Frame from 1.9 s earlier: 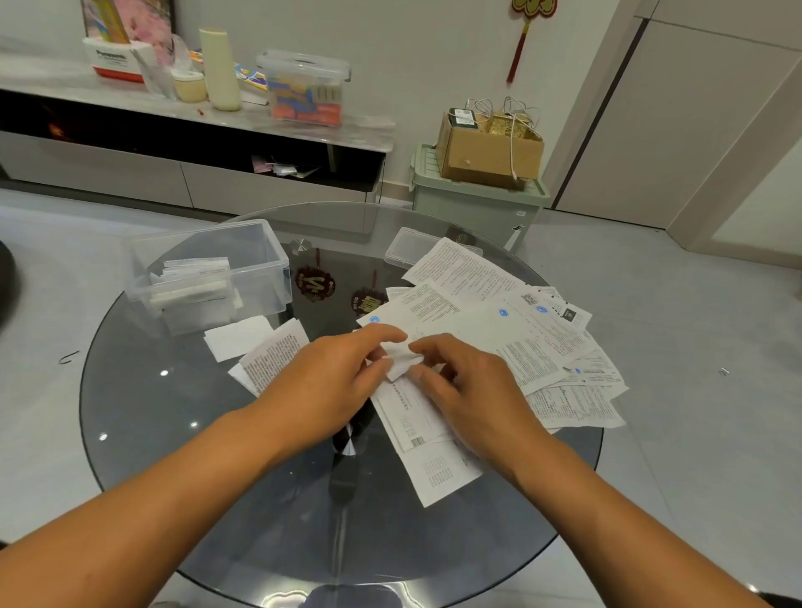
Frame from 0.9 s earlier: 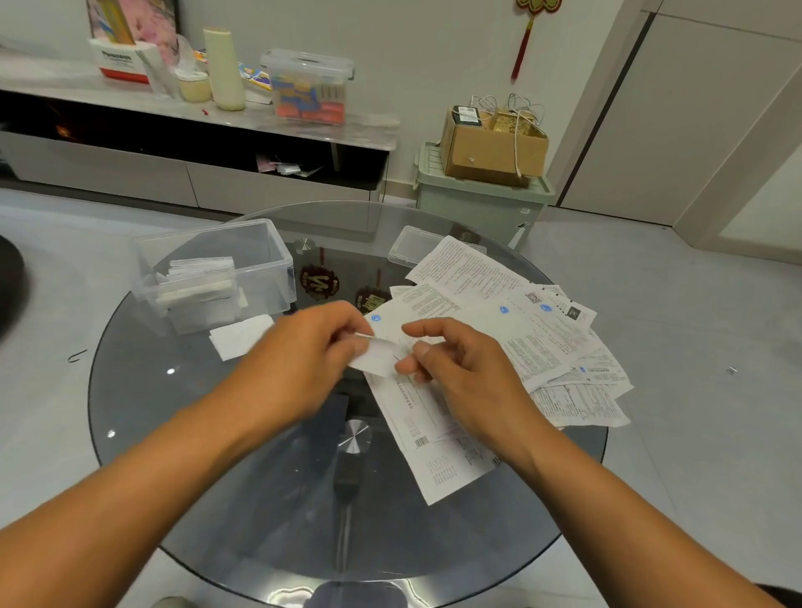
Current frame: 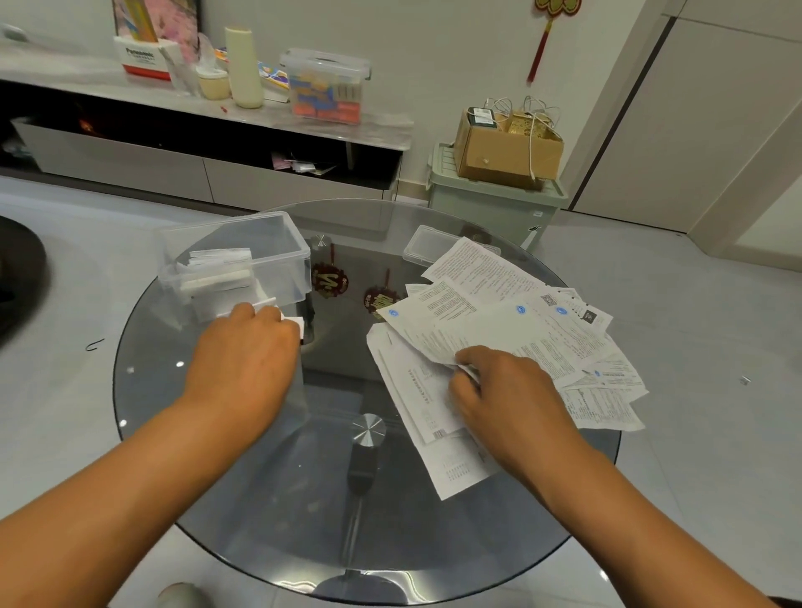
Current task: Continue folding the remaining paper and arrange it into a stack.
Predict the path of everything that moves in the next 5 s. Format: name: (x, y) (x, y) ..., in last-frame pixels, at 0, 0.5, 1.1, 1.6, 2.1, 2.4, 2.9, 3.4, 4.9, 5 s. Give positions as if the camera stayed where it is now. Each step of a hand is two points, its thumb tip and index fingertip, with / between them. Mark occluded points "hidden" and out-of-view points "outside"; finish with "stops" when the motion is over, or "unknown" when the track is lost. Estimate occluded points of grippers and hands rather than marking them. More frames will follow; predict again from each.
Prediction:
printed sheet with blue dot: (508, 338) (433, 348) (422, 386) (439, 376) (441, 385) (432, 379) (408, 394) (402, 373) (276, 338) (274, 338)
left hand: (253, 352)/(282, 337) (367, 377)/(412, 312) (399, 421)/(413, 372) (425, 383)/(420, 325) (419, 407)/(428, 373) (412, 407)/(418, 334) (415, 414)/(417, 359) (395, 394)/(405, 328) (260, 336)/(255, 321) (261, 344)/(247, 321)
right hand: (464, 365)/(464, 384) (433, 409)/(385, 390) (439, 441)/(440, 412) (442, 405)/(455, 351) (452, 391)/(493, 320) (479, 330)/(485, 297) (416, 412)/(418, 353) (422, 388)/(424, 334) (377, 421)/(399, 354) (374, 421)/(400, 347)

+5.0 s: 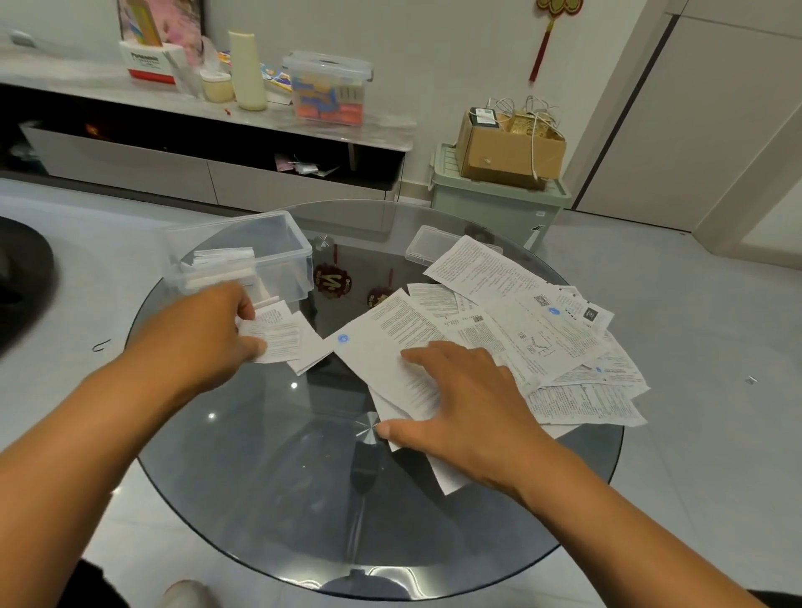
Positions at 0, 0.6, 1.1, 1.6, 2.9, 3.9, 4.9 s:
printed sheet with blue dot: (277, 337) (291, 336) (291, 336) (291, 336) (291, 336) (291, 336) (311, 351)
printed sheet with blue dot: (391, 347) (401, 338) (441, 369) (432, 367) (425, 381) (401, 380) (415, 361)
left hand: (264, 343)/(251, 321) (413, 407)/(433, 378) (409, 402)/(416, 379) (410, 387)/(396, 288) (386, 381)/(413, 360) (411, 418)/(407, 319) (302, 349)/(296, 328)
right hand: (377, 418)/(402, 346) (414, 384)/(437, 407) (471, 386)/(469, 383) (412, 400)/(474, 300) (432, 384)/(438, 386) (402, 400)/(405, 378) (428, 346)/(424, 335)

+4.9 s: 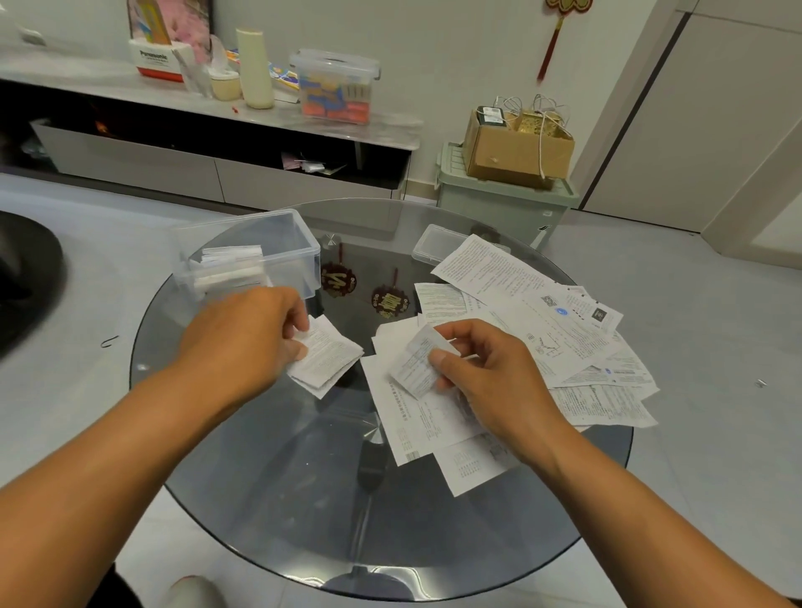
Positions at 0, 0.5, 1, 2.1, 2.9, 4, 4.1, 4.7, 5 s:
small folded white paper: (332, 366) (332, 366) (332, 366) (332, 366) (332, 366) (297, 337) (306, 346) (342, 373) (336, 381)
printed sheet with blue dot: (318, 350) (318, 360) (329, 382) (314, 407) hidden hidden hidden hidden hidden
printed sheet with blue dot: (422, 361) (393, 380) (405, 351) (323, 395) (375, 317) (385, 318) (390, 314) (376, 319) (355, 349)
folded paper with dense text: (259, 323) (259, 323) (259, 323) (259, 323) (330, 319) hidden hidden hidden hidden
left hand: (309, 348)/(303, 326) (311, 346)/(305, 338) (352, 377)/(330, 396) (320, 409)/(311, 369) (348, 331)/(335, 328) (305, 355)/(298, 331) (307, 356)/(304, 321) (343, 371)/(331, 372) (344, 373)/(335, 395)
right hand: (435, 346)/(432, 335) (408, 374)/(416, 374) (424, 346)/(431, 352) (345, 374)/(341, 346) (394, 321)/(385, 304) (402, 310)/(393, 314) (405, 308)/(396, 313) (396, 310)/(381, 317) (372, 337)/(359, 336)

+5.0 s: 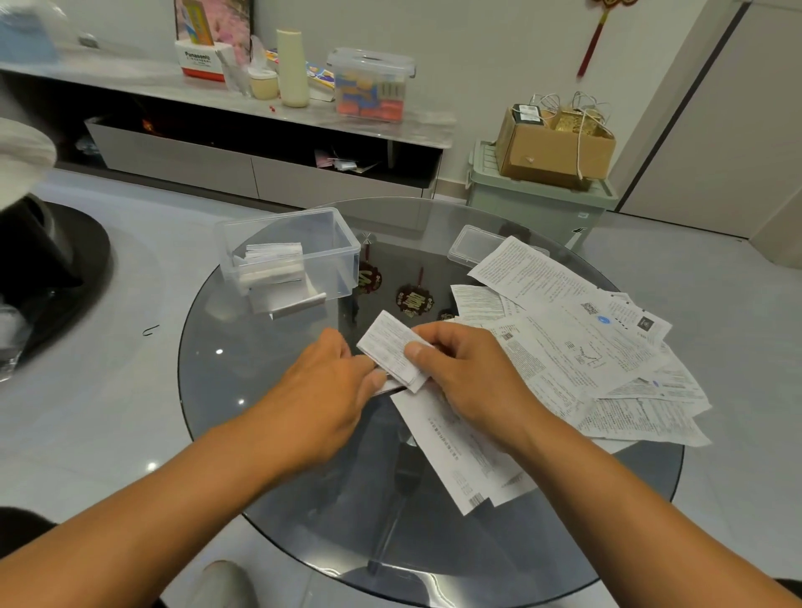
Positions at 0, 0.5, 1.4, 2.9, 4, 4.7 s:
printed sheet with blue dot: (395, 350) (376, 378) (368, 364) (388, 344) (371, 380) (370, 384)
folded blank white paper: (296, 301) (296, 301) (364, 329) (374, 320) (356, 318) (355, 342)
left hand: (383, 373)/(374, 395) (350, 406)/(365, 357) (345, 327)/(341, 341) (357, 318)/(378, 327) (351, 328)/(357, 288) (357, 352)/(375, 321)
right hand: (412, 338)/(399, 336) (396, 368)/(371, 356) (387, 358)/(373, 356) (407, 350)/(403, 342) (400, 378)/(394, 370) (400, 375)/(399, 376)

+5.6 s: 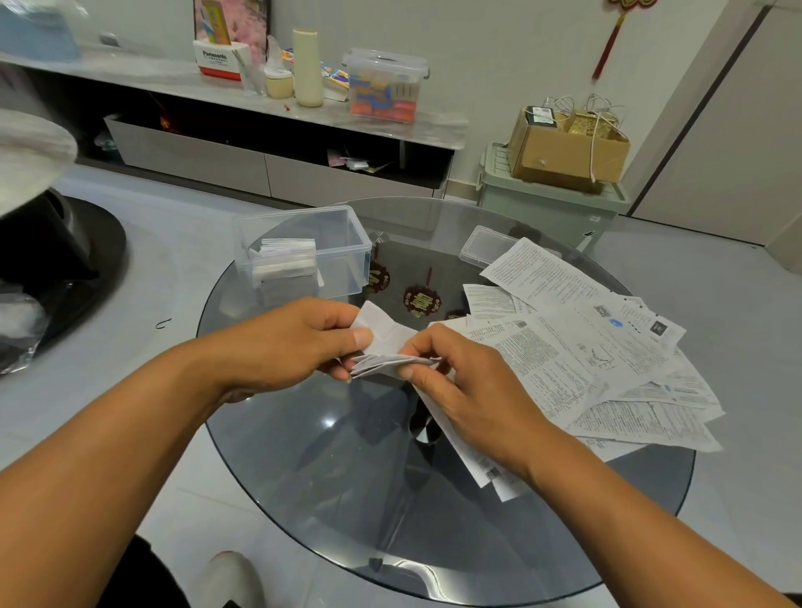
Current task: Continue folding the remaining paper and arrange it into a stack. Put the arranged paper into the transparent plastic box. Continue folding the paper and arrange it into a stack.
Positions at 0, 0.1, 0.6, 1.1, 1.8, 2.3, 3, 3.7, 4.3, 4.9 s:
clear plastic box: (303, 253) (303, 253) (303, 253) (310, 253) (373, 323) (370, 327) (377, 323) (370, 319) (361, 283) (356, 260)
printed sheet with blue dot: (391, 362) (390, 357) (387, 360) (414, 319) (449, 269) (373, 301) (364, 295) (364, 306) (349, 270) (350, 244)
printed sheet with QR code: (469, 454) (469, 454) (469, 454) (469, 454) (469, 454) (469, 454) (469, 454) (469, 454) (469, 454) (519, 423)
left hand: (369, 333)/(386, 351) (369, 333)/(373, 353) (395, 371)/(386, 370) (288, 275)/(299, 248) (365, 363)/(372, 281) (352, 381)/(370, 279) (350, 371)/(347, 306) (354, 362)/(348, 289) (343, 325)/(345, 242) (447, 336)/(473, 302)
right hand: (402, 364)/(401, 364) (406, 360)/(405, 359) (410, 375)/(385, 340) (412, 328)/(420, 333) (444, 258)/(443, 256) (375, 297)/(368, 312) (381, 279)/(380, 276) (380, 302)/(387, 293) (435, 215)/(420, 218) (537, 366)/(517, 360)

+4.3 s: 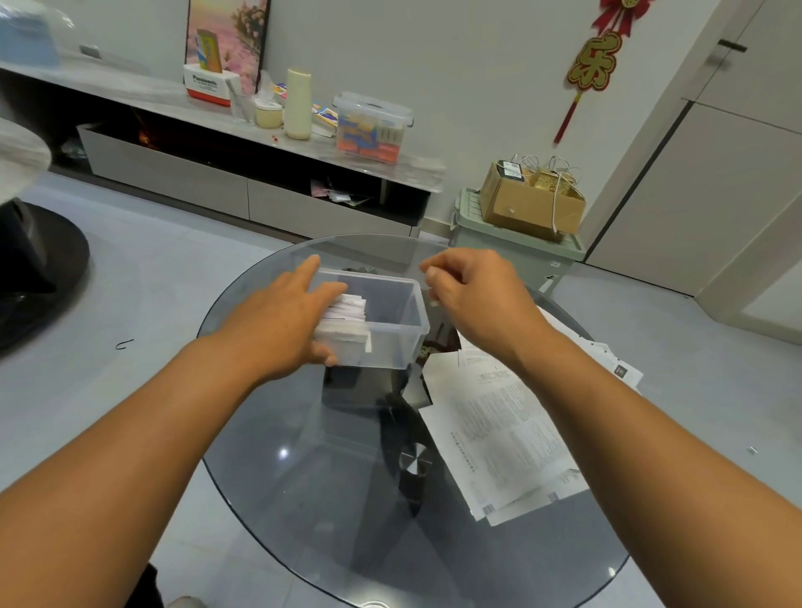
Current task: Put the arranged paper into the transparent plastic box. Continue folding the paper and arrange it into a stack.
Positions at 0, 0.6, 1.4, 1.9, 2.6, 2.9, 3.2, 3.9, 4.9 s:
clear plastic box: (358, 318) (358, 297) stops
printed sheet with blue dot: (347, 305) (348, 281) stops
printed sheet with QR code: (495, 439) (503, 453) (530, 477) (517, 414) (508, 440) (499, 432) (502, 437) (472, 445) (461, 462)
left hand: (339, 358)/(344, 279) (440, 373)/(465, 342) (484, 415)/(478, 374) (436, 400)/(438, 367) (434, 475)/(463, 426) (461, 455)/(455, 370) (452, 466)/(451, 394) (451, 444)/(446, 395) (446, 458)/(429, 421)
right hand: (434, 262)/(419, 263) (518, 403)/(499, 397) (519, 522)/(489, 422) (491, 491)/(485, 417) (474, 462)/(495, 392) (479, 438)/(517, 385) (516, 386)/(512, 421) (457, 453)/(454, 428) (469, 463)/(428, 434)

